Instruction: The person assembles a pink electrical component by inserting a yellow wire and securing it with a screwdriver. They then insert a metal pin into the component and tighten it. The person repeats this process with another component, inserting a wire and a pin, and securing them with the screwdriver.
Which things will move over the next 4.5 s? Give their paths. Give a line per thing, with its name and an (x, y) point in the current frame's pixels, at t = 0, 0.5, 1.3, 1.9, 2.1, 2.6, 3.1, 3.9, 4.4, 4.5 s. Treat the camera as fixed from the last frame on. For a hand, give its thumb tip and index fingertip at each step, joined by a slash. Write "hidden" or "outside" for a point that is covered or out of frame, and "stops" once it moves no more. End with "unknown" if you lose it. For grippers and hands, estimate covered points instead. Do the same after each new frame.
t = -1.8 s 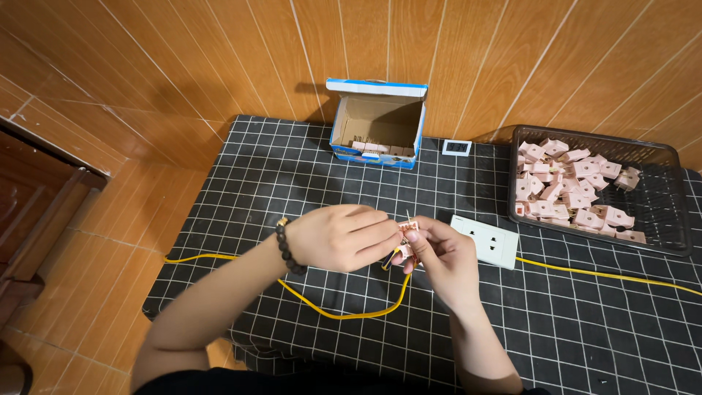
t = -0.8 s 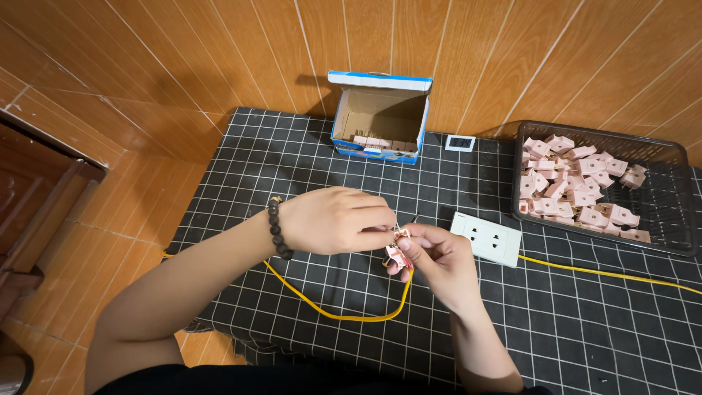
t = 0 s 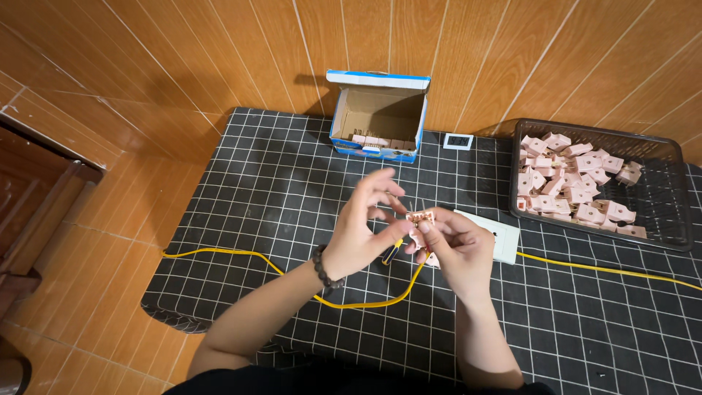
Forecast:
pink two-pin plug body: (420, 226) (438, 223) (431, 226) (431, 225) (432, 225) (433, 224) (430, 224) (425, 225) (429, 228) (427, 234)
pink plug cover: (433, 261) (433, 261) (430, 246) (427, 228) (429, 228) (430, 227) (427, 226) (421, 228) (427, 229) (425, 237)
left hand: (411, 223)/(392, 172) (441, 274)/(433, 250) (411, 230)/(412, 230) (427, 247)/(432, 242) (425, 251)/(433, 244) (423, 250)/(427, 240) (424, 248)/(427, 240) (417, 249)/(421, 248) (417, 257)/(423, 255) (409, 251)/(405, 217)
right hand: (417, 225)/(418, 212) (441, 218)/(442, 204) (430, 220)/(429, 207) (430, 220)/(429, 206) (429, 222)/(429, 207) (428, 226)/(431, 207) (422, 228)/(426, 208) (428, 237)/(425, 204) (423, 239)/(427, 207) (415, 251)/(422, 218)

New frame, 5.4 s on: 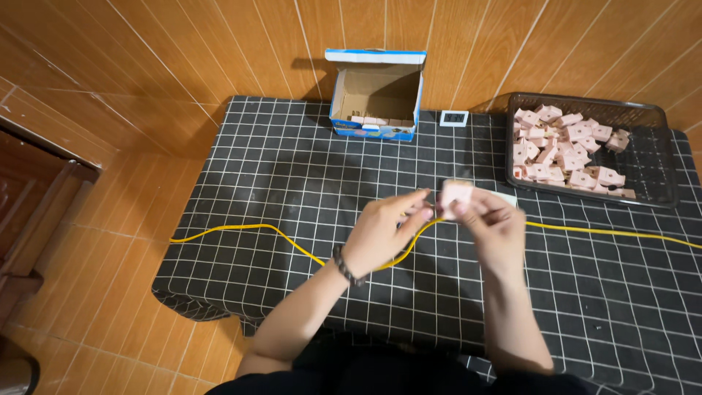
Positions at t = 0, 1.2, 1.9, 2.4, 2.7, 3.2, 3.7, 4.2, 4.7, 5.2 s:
pink two-pin plug body: (455, 197) (437, 211) (462, 201) (455, 202) (451, 203) (447, 204) (444, 204) (449, 204) (453, 205) (449, 210)
pink plug cover: (455, 199) (437, 212) (462, 201) (455, 202) (451, 203) (447, 204) (444, 204) (449, 204) (453, 205) (449, 210)
yellow cable: (309, 255) (292, 263) (300, 264) (302, 265) (303, 269) (302, 271) (303, 271) (303, 271) (306, 276) (312, 286)
yellow and blue screwdriver: (413, 196) (413, 196) hidden hidden hidden hidden hidden hidden (408, 203) (424, 226)
left hand: (427, 214)/(430, 192) (442, 201)/(439, 196) (418, 221)/(415, 219) (424, 212)/(423, 211) (441, 204)/(443, 200) (442, 207)/(439, 203) (444, 208)/(439, 190) (444, 202)/(445, 193) (401, 216)/(404, 199) (412, 246)/(412, 235)
right hand: (455, 202)/(458, 187) (444, 215)/(432, 208) (454, 204)/(456, 196) (448, 207)/(449, 198) (442, 210)/(445, 201) (437, 212)/(442, 200) (438, 212)/(445, 199) (438, 213)/(444, 200) (445, 210)/(447, 201) (441, 215)/(442, 205)

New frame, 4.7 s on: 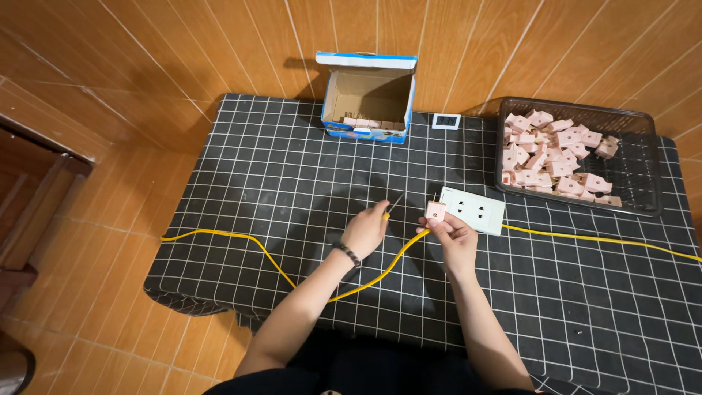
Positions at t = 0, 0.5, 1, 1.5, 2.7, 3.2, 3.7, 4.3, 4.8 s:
pink two-pin plug body: (435, 213) (431, 218) (427, 218) (427, 218) (424, 216) (432, 213) (433, 209) (443, 220) (441, 234)
pink plug cover: (435, 213) (431, 218) (427, 218) (427, 218) (424, 216) (432, 214) (433, 209) (443, 220) (441, 235)
yellow cable: (290, 282) (295, 292) (295, 296) (298, 301) (287, 289) (284, 281) (286, 279) stops
yellow and blue screwdriver: (387, 214) (392, 247) (399, 242) (399, 248) hidden hidden (421, 226) (400, 256) (392, 281)
left hand: (386, 222)/(389, 205) (393, 254)/(392, 245) (398, 251)/(398, 251) (395, 254)/(399, 253) (425, 228)/(420, 226) (426, 224)/(439, 206) (416, 232)/(415, 226) (396, 270)/(398, 249) (385, 297)/(388, 282)
right hand: (427, 218)/(429, 209) (424, 223)/(425, 213) (419, 225)/(421, 214) (419, 225)/(421, 214) (418, 225)/(423, 213) (420, 222)/(426, 210) (426, 216)/(431, 206) (433, 227)/(436, 214) (432, 246)/(432, 231)

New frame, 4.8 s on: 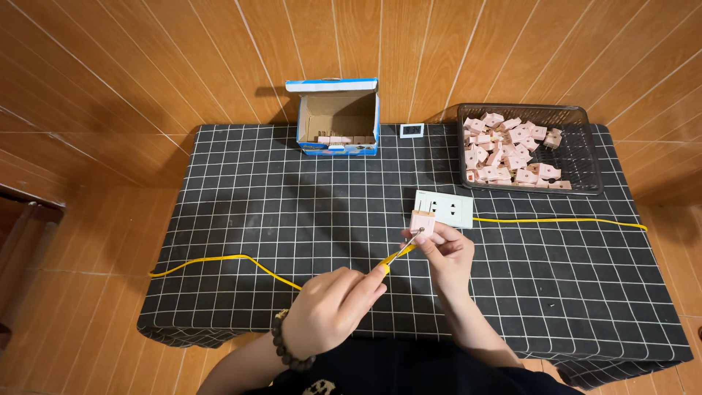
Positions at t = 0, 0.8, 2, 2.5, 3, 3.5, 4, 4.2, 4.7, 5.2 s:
yellow and blue screwdriver: (385, 267) (379, 265) (385, 244) (388, 254) (391, 256) (397, 257) (398, 252) (392, 242) (386, 239) (394, 249)
left hand: (380, 283)/(381, 269) (374, 280)/(371, 263) (380, 249)/(407, 231) (392, 263)/(374, 262) (391, 267)/(385, 258) (417, 278)/(389, 272) (394, 250)/(412, 244) (393, 240)/(408, 225) (400, 241)/(409, 211) (402, 253)/(424, 238)
right hand: (416, 237)/(414, 223) (414, 237)/(413, 223) (419, 234)/(427, 217) (419, 237)/(420, 224) (417, 238)/(415, 230) (417, 238)/(417, 228) stops

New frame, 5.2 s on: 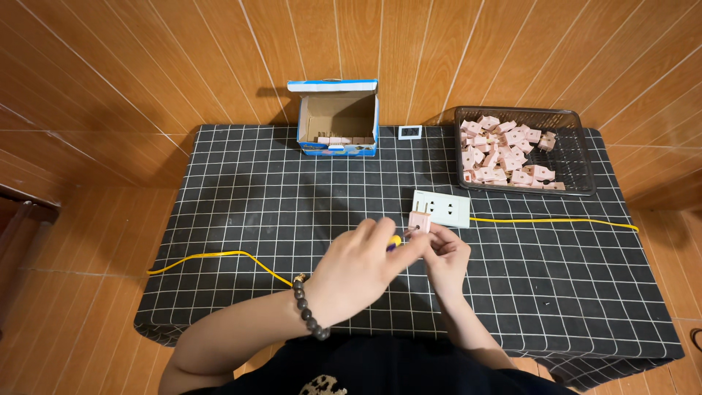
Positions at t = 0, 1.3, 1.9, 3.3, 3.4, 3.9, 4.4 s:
yellow cable: (281, 279) (283, 277) (281, 277) (277, 278) (277, 279) (295, 295) (279, 283)
yellow and blue screwdriver: (394, 241) (399, 236) (396, 241) (387, 236) (386, 236) (378, 231) (345, 211)
left hand: (402, 245)/(424, 231) (403, 244)/(428, 231) (405, 247)/(423, 233) (397, 242)/(421, 218) (392, 233)/(409, 197) (376, 235)/(407, 240) (362, 219)/(363, 205)

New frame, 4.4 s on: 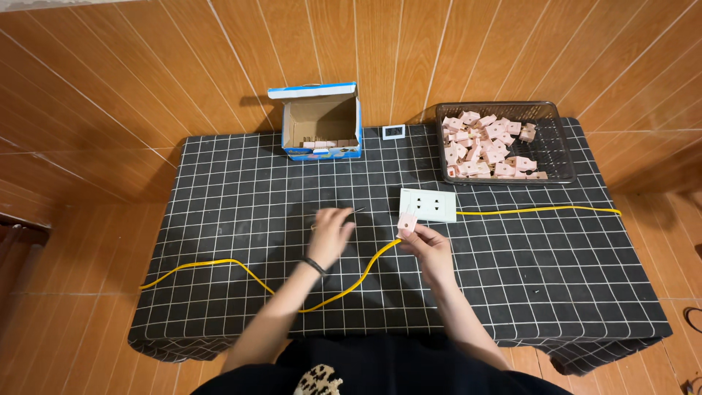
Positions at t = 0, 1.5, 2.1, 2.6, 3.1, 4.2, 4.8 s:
pink two-pin plug body: (407, 224) (422, 204) (435, 199) (441, 204) (437, 200) (409, 231) (405, 238)
yellow cable: (272, 293) (279, 247) (285, 246) (286, 245) (285, 248) (279, 298) (274, 295)
left hand: (352, 224)/(352, 210) (428, 209)/(429, 197) (443, 202)/(443, 192) (448, 210)/(442, 199) (445, 204)/(439, 196) (359, 238)/(362, 228) (317, 230)/(326, 227)
right hand: (401, 231)/(403, 223) (406, 247)/(424, 216) (404, 246)/(421, 216) (402, 246)/(420, 222) (402, 247)/(420, 221) (417, 234)/(403, 231) (412, 247)/(397, 235)

